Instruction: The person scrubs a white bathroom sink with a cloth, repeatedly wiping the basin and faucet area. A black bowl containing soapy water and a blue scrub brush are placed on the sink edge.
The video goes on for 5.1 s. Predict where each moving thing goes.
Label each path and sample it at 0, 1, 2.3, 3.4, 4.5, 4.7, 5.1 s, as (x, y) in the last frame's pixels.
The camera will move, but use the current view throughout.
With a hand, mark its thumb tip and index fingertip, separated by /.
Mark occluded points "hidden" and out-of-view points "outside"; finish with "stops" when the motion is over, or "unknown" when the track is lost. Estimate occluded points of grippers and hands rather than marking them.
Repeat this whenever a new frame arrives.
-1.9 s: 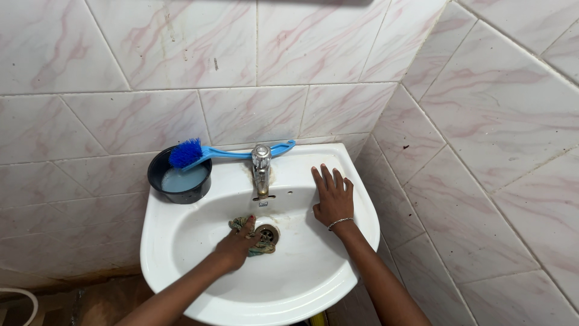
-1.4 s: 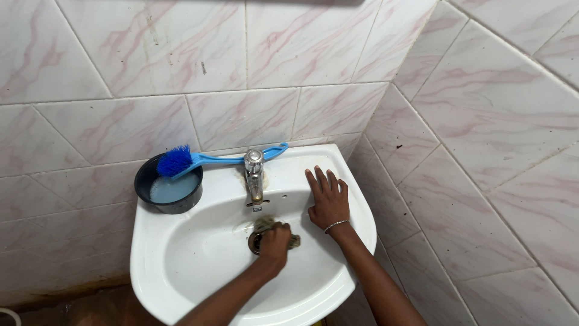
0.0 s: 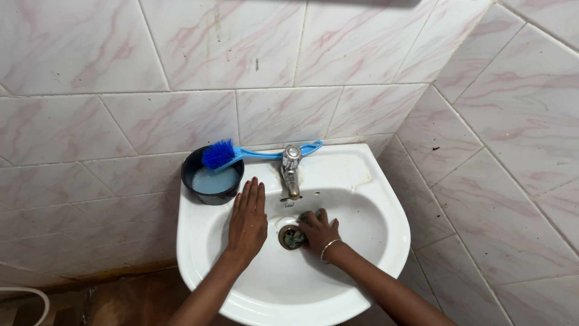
green-brown cleaning cloth: (301, 233) (263, 261) (327, 225) (278, 256) (320, 177) (308, 172) (343, 177)
left hand: (261, 215)/(260, 184) (265, 208)/(262, 182) (249, 211)/(268, 181) (250, 210)/(267, 181) (276, 196)/(263, 171) stops
right hand: (304, 248)/(299, 226) (273, 275)/(262, 259) (334, 244)/(332, 236) (280, 271)/(272, 257) (320, 196)/(320, 159) (309, 180)/(304, 156) (341, 190)/(345, 160)

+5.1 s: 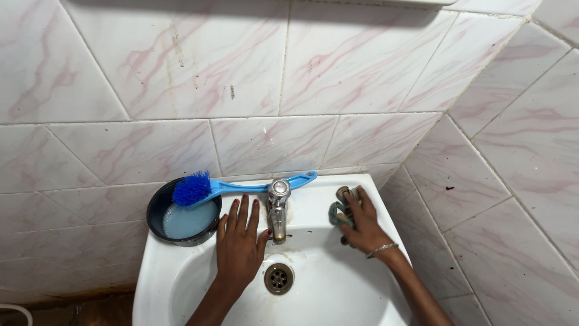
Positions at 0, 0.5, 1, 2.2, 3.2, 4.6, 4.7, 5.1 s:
green-brown cleaning cloth: (344, 210) (315, 222) (351, 227) (355, 221) (351, 200) (367, 215) (372, 219) (339, 193)
right hand: (340, 226)/(346, 192) (316, 213)/(309, 194) (343, 241)/(348, 207) (339, 232)/(358, 198) (347, 216)/(346, 194) (368, 231)/(362, 215) (374, 236)/(367, 218) (333, 209)/(333, 194)

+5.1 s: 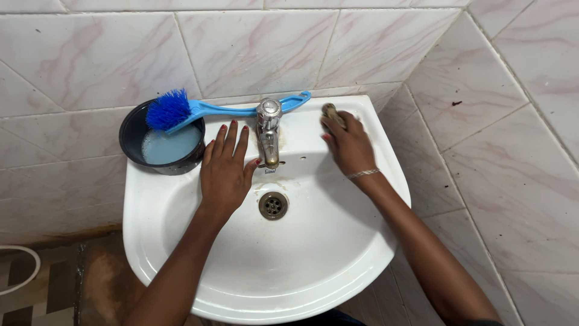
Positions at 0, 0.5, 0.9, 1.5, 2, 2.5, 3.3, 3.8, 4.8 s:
green-brown cleaning cloth: (333, 118) (346, 117) (310, 117) (354, 97) (368, 119) (359, 114) (348, 114) (340, 120) (376, 182)
right hand: (327, 135)/(326, 119) (345, 131)/(338, 112) (314, 132)/(301, 119) (346, 110)/(344, 92) (372, 133)/(361, 112) (366, 133)/(351, 110) (339, 128)/(337, 103) (343, 132)/(337, 115) (367, 203)/(370, 177)

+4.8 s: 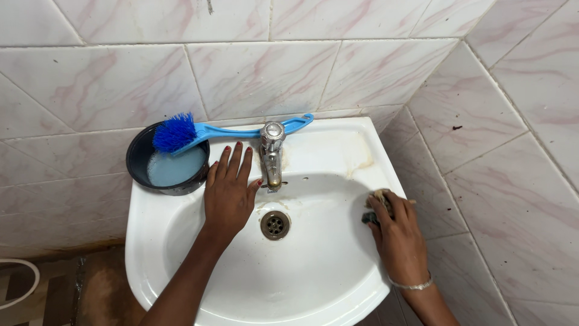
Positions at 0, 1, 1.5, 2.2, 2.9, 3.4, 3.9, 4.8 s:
green-brown cleaning cloth: (379, 206) (367, 188) (291, 164) (377, 167) (370, 161) (299, 138) (354, 159) (334, 178)
right hand: (370, 227)/(373, 200) (371, 200)/(365, 178) (296, 183)/(286, 164) (387, 173)/(382, 153) (378, 166)/(377, 149) (303, 153)/(290, 136) (360, 168)/(352, 154) (344, 189)/(328, 169)

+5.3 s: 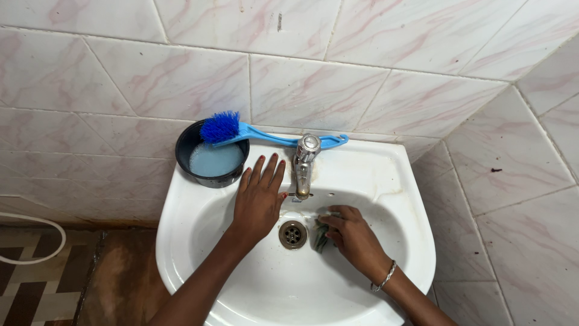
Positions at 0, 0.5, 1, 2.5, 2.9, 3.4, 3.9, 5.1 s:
blue scrub brush: (265, 136) (274, 141) (282, 131) (335, 143) stops
black bowl of soapy water: (213, 154) (213, 154) (213, 154) (213, 154) (213, 154) (229, 153) (304, 164) (399, 177)
left hand: (284, 194)/(281, 163) (266, 163)/(276, 139) (257, 148)/(271, 119) (283, 160)/(276, 121) (247, 173)/(221, 136) (245, 185)/(197, 138) (307, 204)/(258, 137) (381, 210)/(375, 167)
right hand: (333, 234)/(321, 219) (321, 158)/(320, 135) (338, 145)/(326, 129) (305, 164)/(306, 130) (249, 180)/(244, 146) (255, 176)/(257, 167) (321, 193)/(326, 178) (424, 212)/(414, 178)

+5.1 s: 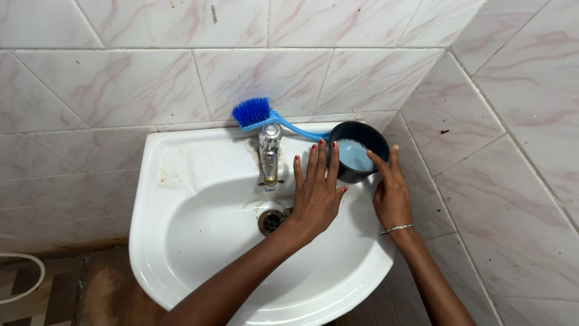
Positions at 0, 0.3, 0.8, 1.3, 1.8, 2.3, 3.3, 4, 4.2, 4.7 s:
green-brown cleaning cloth: (289, 214) (294, 217) (300, 222) (276, 232) (240, 160) (194, 160) (188, 156) (193, 152) (197, 164) (191, 167)
left hand: (344, 187)/(332, 145) (316, 228)/(315, 187) (310, 249)/(304, 219) (278, 245)/(275, 223) (259, 183)/(257, 152) (194, 165)/(191, 152) (195, 172)/(188, 153) (197, 167)/(195, 141) (198, 182)/(201, 162) (187, 184)/(190, 163)
right hand: (385, 183)/(371, 151) (355, 191)/(332, 168) (290, 187)/(290, 156) (289, 188)/(290, 156) (287, 190)/(290, 157) stops

